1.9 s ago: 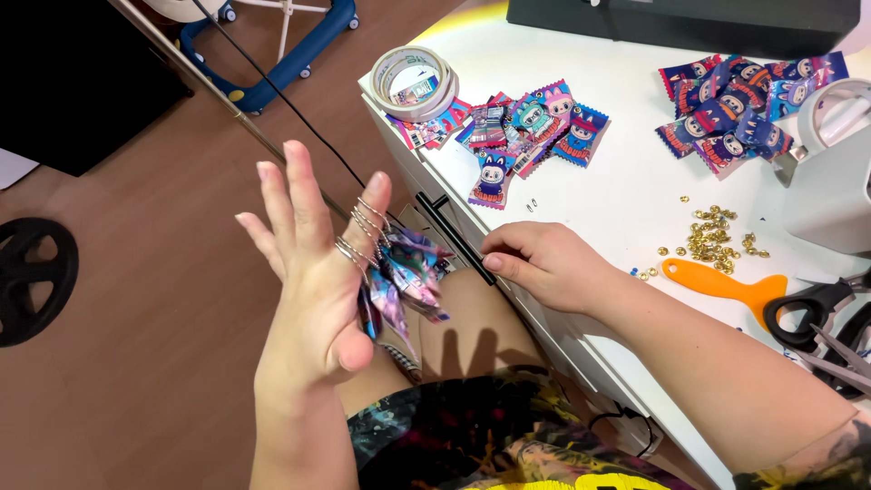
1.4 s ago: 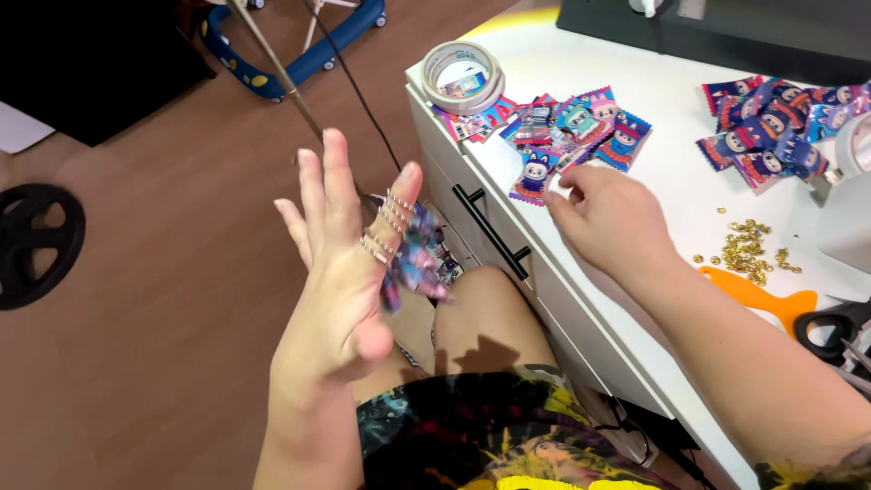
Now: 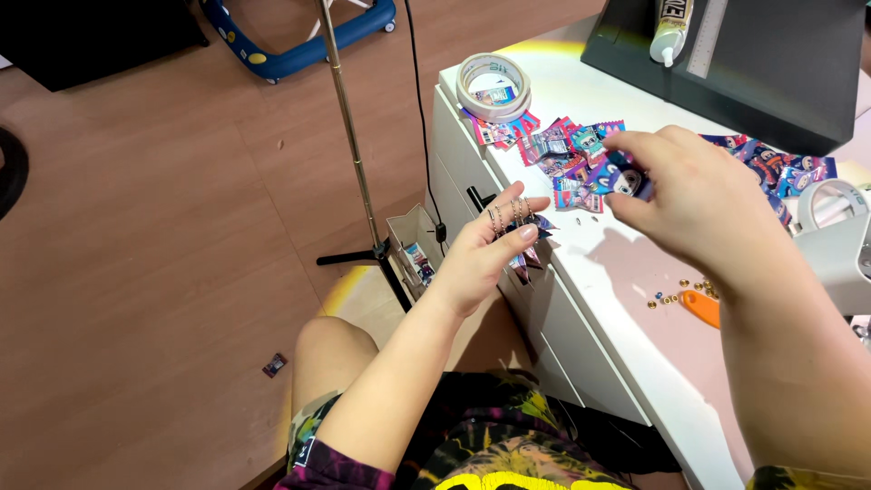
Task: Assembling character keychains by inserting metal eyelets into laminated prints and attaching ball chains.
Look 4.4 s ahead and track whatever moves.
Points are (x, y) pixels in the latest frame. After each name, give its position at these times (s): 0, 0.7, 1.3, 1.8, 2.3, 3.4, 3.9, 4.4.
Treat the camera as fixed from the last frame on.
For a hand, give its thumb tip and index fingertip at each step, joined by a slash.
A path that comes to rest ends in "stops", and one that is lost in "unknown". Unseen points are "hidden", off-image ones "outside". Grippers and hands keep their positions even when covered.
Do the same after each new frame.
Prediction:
bunch of character keychains on ball chains: (524, 245) (544, 272) (525, 275) (499, 243) (483, 248) (528, 319) (530, 313) (518, 301)
dark purple character keychain: (619, 177) (608, 220) (562, 245) hidden hidden hidden hidden hidden
blue-pink keychain with purple character: (577, 196) (577, 196) (577, 196) (566, 192) (588, 177) (588, 255) (599, 276) (593, 268)
left hand: (534, 234)/(545, 204) (553, 257)/(566, 248) (485, 264)/(550, 227) (492, 333)/(491, 196) (497, 310)/(496, 188) (507, 295)/(554, 280) (534, 298)/(560, 272) (526, 274)/(537, 271)
right hand: (620, 195)/(610, 140) (602, 236)/(589, 180) (576, 258)/(566, 198) (576, 204)/(571, 176) (596, 190)/(580, 173) (614, 252)/(577, 237) (631, 276)/(582, 261) (615, 262)/(575, 252)

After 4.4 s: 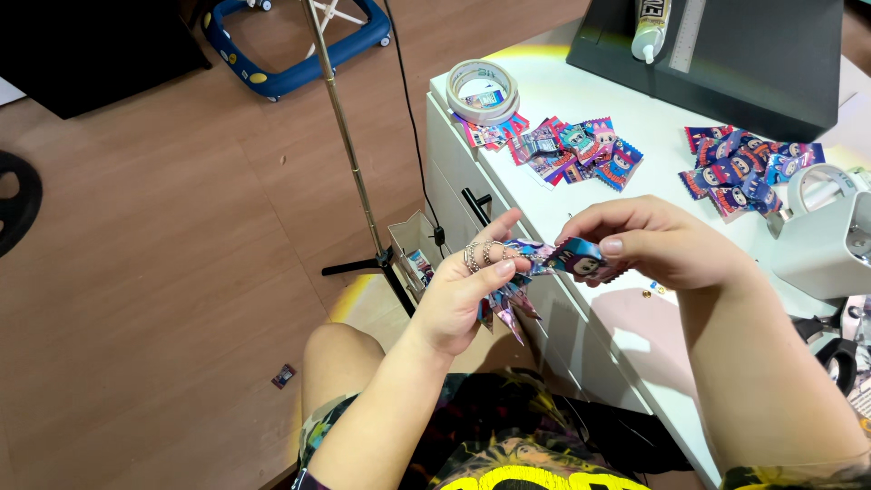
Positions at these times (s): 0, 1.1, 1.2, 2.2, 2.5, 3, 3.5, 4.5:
bunch of character keychains on ball chains: (508, 293) (524, 240) (516, 230) (458, 218) (435, 230) (481, 253) (523, 266) (503, 211)
blue-pink keychain with purple character: (578, 259) (573, 224) (560, 200) hidden hidden hidden hidden hidden
teal character keychain: (577, 139) (577, 139) (577, 139) (577, 139) (573, 141) (592, 138) (580, 192) hidden
left hand: (514, 267)/(524, 263) (471, 278)/(543, 157) (483, 267)/(534, 138) (295, 123)/(494, 112) (293, 133)/(456, 117) (461, 246)/(515, 197) (523, 249)/(536, 231) (507, 261)/(539, 151)
right hand: (599, 251)/(562, 245) (566, 219)/(553, 218) (567, 217)/(554, 217) (620, 153)/(616, 155) (569, 157)/(585, 142) (610, 155)/(603, 116) (605, 214)/(576, 158) (576, 246)/(567, 205)

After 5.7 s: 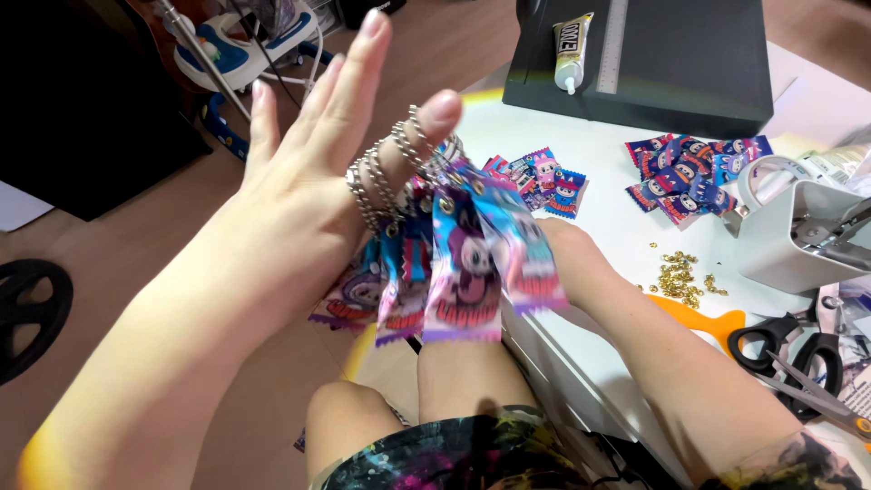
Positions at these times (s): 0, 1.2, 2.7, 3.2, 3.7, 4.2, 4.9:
bunch of character keychains on ball chains: (442, 259) (393, 224) (481, 257) (507, 277) (465, 321) (375, 314) (377, 301)
blue-pink keychain with purple character: (465, 265) (433, 193) hidden hidden hidden (334, 321) (362, 300)
teal character keychain: (523, 248) hidden hidden hidden hidden (441, 289) hidden
blue keychain with red-hatted character: (565, 192) (562, 194) (568, 199) (559, 225) (535, 248) (398, 305) (409, 270)
left hand: (364, 184)/(455, 116) (267, 198)/(375, 128) (503, 300)/(501, 222) (531, 332)/(529, 240) (407, 332)/(481, 231) (255, 271)/(357, 207) (328, 305)/(368, 191)
right hand: (509, 258)/(517, 252) (558, 196)/(570, 186) (557, 216)/(564, 190) (551, 247)/(553, 215) (544, 284)/(538, 238) (565, 310)/(551, 258) (561, 283)/(553, 248)

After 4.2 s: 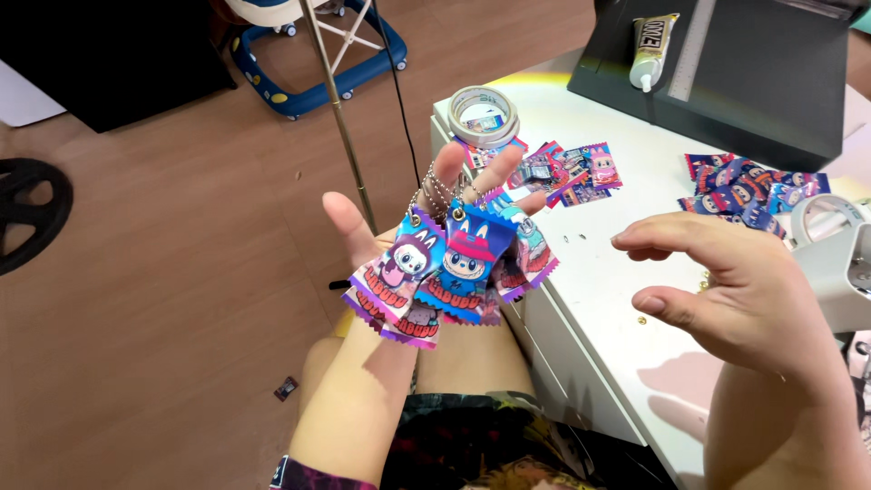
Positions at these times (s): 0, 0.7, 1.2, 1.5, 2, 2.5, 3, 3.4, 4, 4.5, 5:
bunch of character keychains on ball chains: (446, 265) (449, 253) (438, 243) (425, 252) (460, 288) (491, 288) (505, 303) (483, 323) (459, 304) (469, 284) (497, 257)
blue-pink keychain with purple character: (404, 264) (434, 249) hidden hidden hidden hidden hidden hidden hidden hidden hidden
blue keychain with red-hatted character: (468, 261) (484, 229) (487, 241) (489, 249) (492, 263) hidden hidden hidden hidden hidden hidden
pink rabbit character keychain: (600, 165) (600, 165) (600, 165) (601, 165) (611, 160) (591, 187) (579, 216) (554, 275) (474, 319) (494, 289) hidden
magenta and navy character keychain: (533, 170) (533, 170) (533, 170) (533, 170) (533, 170) (533, 170) (533, 170) (533, 170) (533, 170) (527, 176) (597, 192)
left hand: (330, 198)/(456, 149) (410, 245)/(455, 140) (442, 296)/(468, 180) (399, 310)/(457, 185) (380, 335)/(487, 223) (451, 315)/(536, 233) (464, 346)/(557, 255) (415, 356)/(523, 260) (397, 341)/(473, 232) (393, 316)/(493, 230) (462, 257)/(534, 196)
right hand: (635, 300)/(624, 247) (624, 275)/(621, 238) (645, 222)/(648, 190) (604, 174)/(617, 171) (609, 176)/(615, 149) (596, 205)/(590, 171) (586, 240)/(575, 204) (563, 296)/(540, 257) (573, 211)/(561, 193) (555, 176)/(553, 172) (592, 160)/(594, 165)

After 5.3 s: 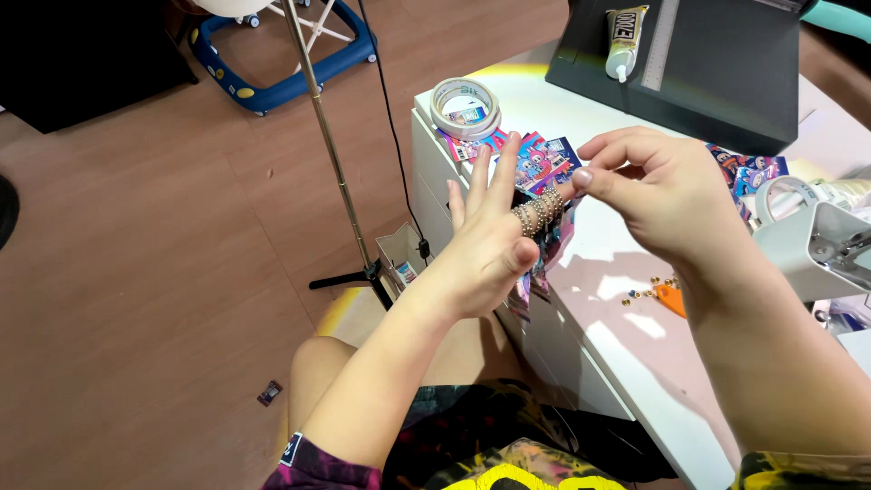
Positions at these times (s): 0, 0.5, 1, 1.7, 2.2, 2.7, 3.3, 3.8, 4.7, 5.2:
bunch of character keychains on ball chains: (540, 252) (558, 263) (517, 239) (541, 174) (568, 220) (574, 198) (486, 234) (376, 280) (374, 283) (429, 228)
pink rabbit character keychain: hidden hidden (530, 242) (537, 160) (590, 235) (586, 196) (520, 222) (398, 272) (389, 275) (437, 220)
magenta and navy character keychain: (568, 218) (596, 274) (623, 234) (625, 123) (647, 170) (647, 142) hidden hidden hidden hidden
left hand: (529, 253)/(578, 179) (556, 279)/(597, 179) (382, 132)/(580, 101) (496, 114)/(565, 73) (492, 143)/(598, 101) (539, 193)/(588, 112) (375, 184)/(491, 136) (282, 260)/(368, 207) (306, 259)/(360, 217) (395, 218)/(420, 167)
right hand: (579, 174)/(580, 178) (577, 194)/(591, 198) (681, 232)/(639, 200) (646, 195)/(637, 163) (626, 208)/(627, 164) (667, 181)/(670, 148) (613, 195)/(610, 169) (542, 240)/(534, 224) (439, 369)/(441, 341) (466, 401)/(459, 369)

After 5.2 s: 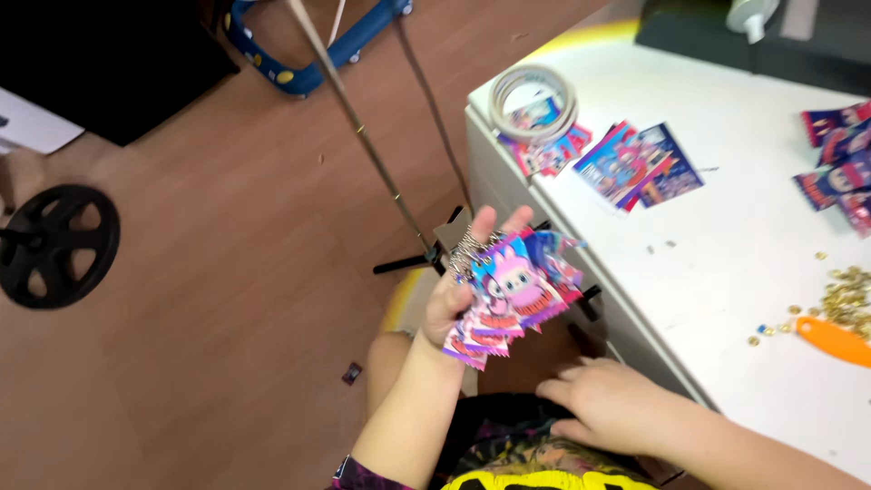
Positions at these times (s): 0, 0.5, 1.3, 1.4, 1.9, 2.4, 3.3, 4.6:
bunch of character keychains on ball chains: (510, 293) (610, 239) (489, 309) (483, 313) (481, 282) (496, 265) hidden hidden
pink rabbit character keychain: (519, 283) (616, 232) (496, 301) (489, 307) hidden hidden hidden hidden
left hand: (470, 290)/(492, 213) (581, 219)/(609, 167) (466, 296)/(478, 279) (460, 300)/(467, 293) (485, 285)/(489, 283) (500, 264)/(494, 270) (503, 276)/(508, 254) (488, 266)/(492, 265)
right hand: (554, 435)/(544, 396) (544, 428)/(538, 419) (558, 452)/(553, 411) (559, 457)/(553, 415) (558, 460)/(549, 416) (552, 442)/(546, 428) (543, 448)/(544, 436) (545, 455)/(537, 434)

